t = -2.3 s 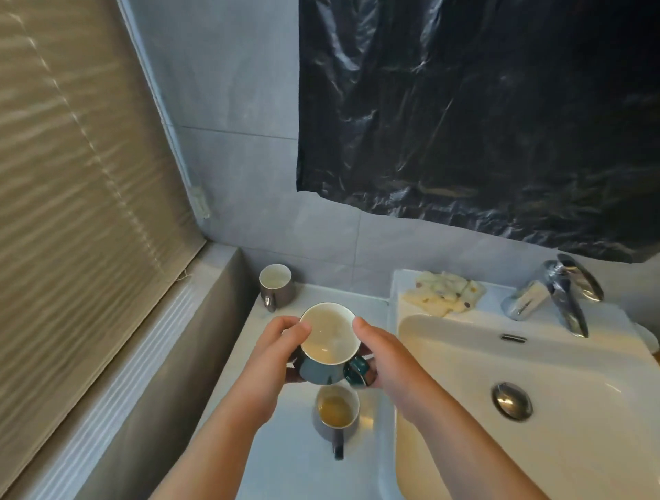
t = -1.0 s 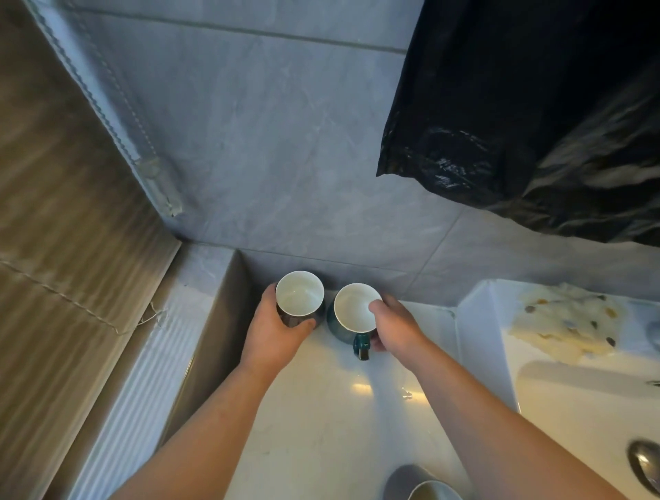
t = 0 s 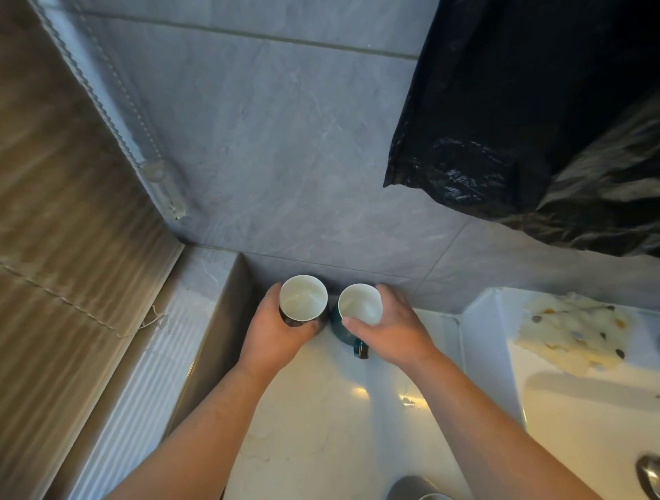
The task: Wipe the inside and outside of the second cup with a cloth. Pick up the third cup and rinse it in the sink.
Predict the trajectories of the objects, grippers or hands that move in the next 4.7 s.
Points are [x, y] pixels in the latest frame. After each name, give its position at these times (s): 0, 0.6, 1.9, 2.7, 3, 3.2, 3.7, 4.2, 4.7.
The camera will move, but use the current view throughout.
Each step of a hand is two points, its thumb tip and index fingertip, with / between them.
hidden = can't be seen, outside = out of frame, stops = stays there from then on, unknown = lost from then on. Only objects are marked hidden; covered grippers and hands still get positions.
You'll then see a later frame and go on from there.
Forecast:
brown mug: [425, 495] [425, 495] outside outside outside outside outside outside outside
left hand: [324, 325]/[302, 291] [317, 327]/[300, 293] outside outside outside outside outside outside outside
right hand: [346, 316]/[368, 294] [343, 318]/[369, 299] outside outside outside outside outside outside outside

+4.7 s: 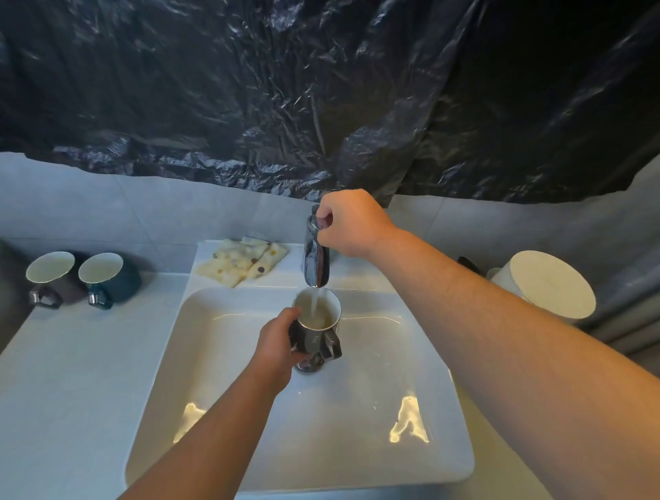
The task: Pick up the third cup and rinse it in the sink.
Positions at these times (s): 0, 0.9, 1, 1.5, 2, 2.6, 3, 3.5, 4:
brown mug: [317, 320] [331, 320] [331, 320] [315, 320] [296, 315] [313, 323] [311, 325] [313, 323] [309, 331]
left hand: [297, 312]/[308, 317] [299, 312]/[331, 317] [301, 314]/[333, 318] [293, 306]/[334, 312] [293, 294]/[281, 305] [288, 308]/[286, 316] [277, 310]/[282, 327] [286, 320]/[295, 326] [313, 310]/[306, 303]
right hand: [325, 234]/[324, 232] [317, 298]/[334, 306] [315, 301]/[334, 306] [318, 295]/[333, 300] [314, 307]/[306, 314] [320, 302]/[305, 313] [330, 307]/[317, 312] [320, 313]/[318, 303] [326, 319]/[312, 309]

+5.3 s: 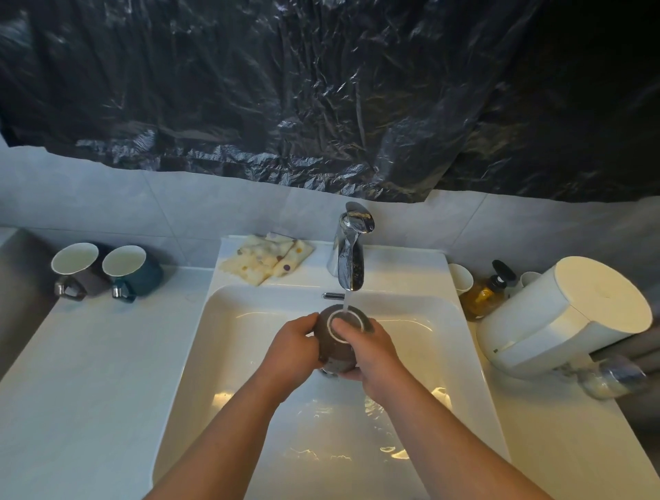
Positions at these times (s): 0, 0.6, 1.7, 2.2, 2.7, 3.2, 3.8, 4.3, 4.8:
brown mug: [341, 336] [344, 334] [353, 323] [349, 324] [331, 324] [334, 327] [338, 336] stops
left hand: [317, 344]/[341, 324] [313, 326]/[325, 335] [340, 347]/[355, 328] [326, 322]/[334, 337] [326, 330]/[301, 350] [323, 326]/[315, 342] [320, 333]/[315, 349] [327, 334]/[322, 350] [337, 365]/[324, 352]
right hand: [332, 320]/[342, 317] [365, 307]/[347, 322] [350, 299]/[355, 291] [363, 304]/[344, 311] [353, 318]/[340, 316] [371, 284]/[359, 282] [370, 242]/[364, 213] [367, 275]/[361, 234] [348, 314]/[342, 330]

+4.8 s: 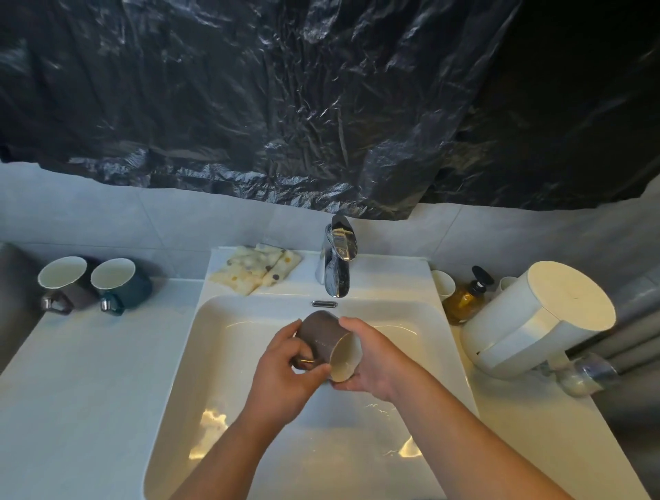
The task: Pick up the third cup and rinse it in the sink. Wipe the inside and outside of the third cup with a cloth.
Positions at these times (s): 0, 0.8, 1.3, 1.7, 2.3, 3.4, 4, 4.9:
brown mug: [330, 345] [322, 350] [322, 322] [329, 304] [331, 300] [235, 358] [202, 341] [309, 399]
cream polka-dot cloth: [256, 268] [256, 268] [256, 268] [256, 268] [256, 268] [256, 268] [245, 275] [349, 370]
left hand: [326, 370]/[312, 358] [301, 366]/[303, 326] [289, 358]/[299, 300] [294, 341]/[297, 268] [294, 337]/[296, 264] [223, 360]/[220, 340] [190, 342]/[183, 331] [281, 364]/[315, 368]
right hand: [335, 320]/[331, 337] [327, 357]/[332, 329] [325, 368]/[334, 294] [325, 357]/[341, 270] [326, 359]/[346, 264] [276, 312]/[270, 349] [259, 270]/[269, 272] [343, 380]/[345, 377]

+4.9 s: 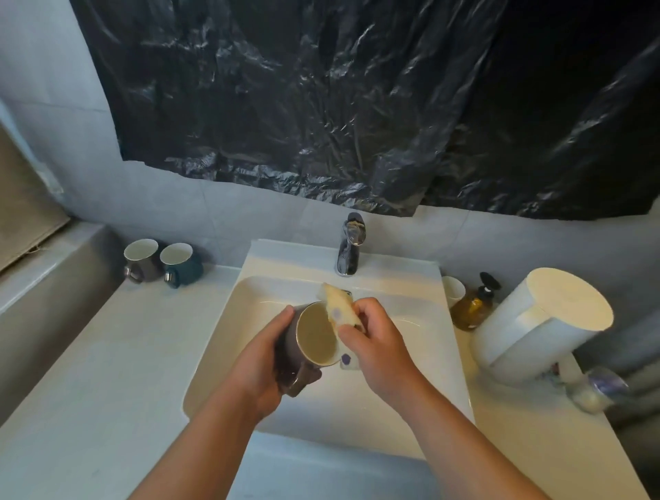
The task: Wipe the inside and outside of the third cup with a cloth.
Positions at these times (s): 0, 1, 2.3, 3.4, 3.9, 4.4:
brown mug: [311, 338] [299, 314] [310, 362] [310, 352] [308, 353] [319, 348]
left hand: [293, 309]/[319, 316] [305, 317]/[302, 295] [315, 366]/[320, 349] [306, 352]/[320, 337] [307, 354]/[318, 336] [301, 354]/[318, 339]
right hand: [338, 322]/[340, 320] [297, 325]/[284, 322] [316, 353]/[308, 358] [300, 348]/[292, 335] [310, 352]/[304, 345] [323, 352]/[323, 361]

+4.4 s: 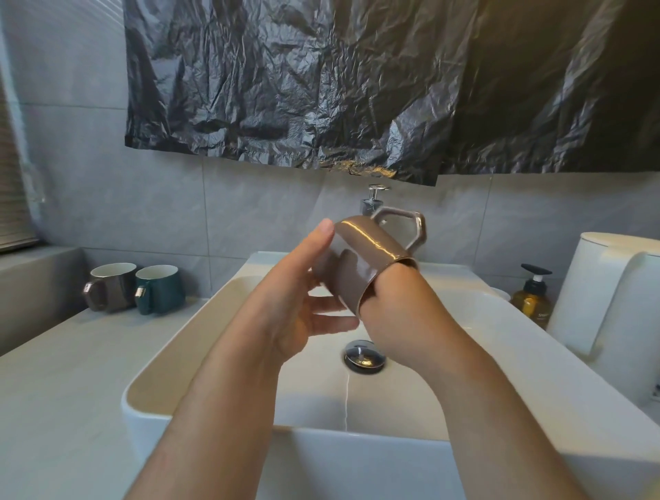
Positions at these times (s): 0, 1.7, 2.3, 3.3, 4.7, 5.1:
brown mug: [361, 263] [351, 264] [363, 258] [352, 255] [358, 251] [343, 250]
left hand: [343, 229]/[359, 249] [345, 256]/[347, 253] [365, 266]/[348, 245] [362, 246]/[347, 237] [347, 243]/[351, 238] [347, 241]/[336, 234]
right hand: [364, 291]/[365, 305] [340, 285]/[339, 296] [362, 277]/[348, 274] [352, 287]/[335, 258] [350, 263]/[332, 259] [336, 252]/[317, 221]

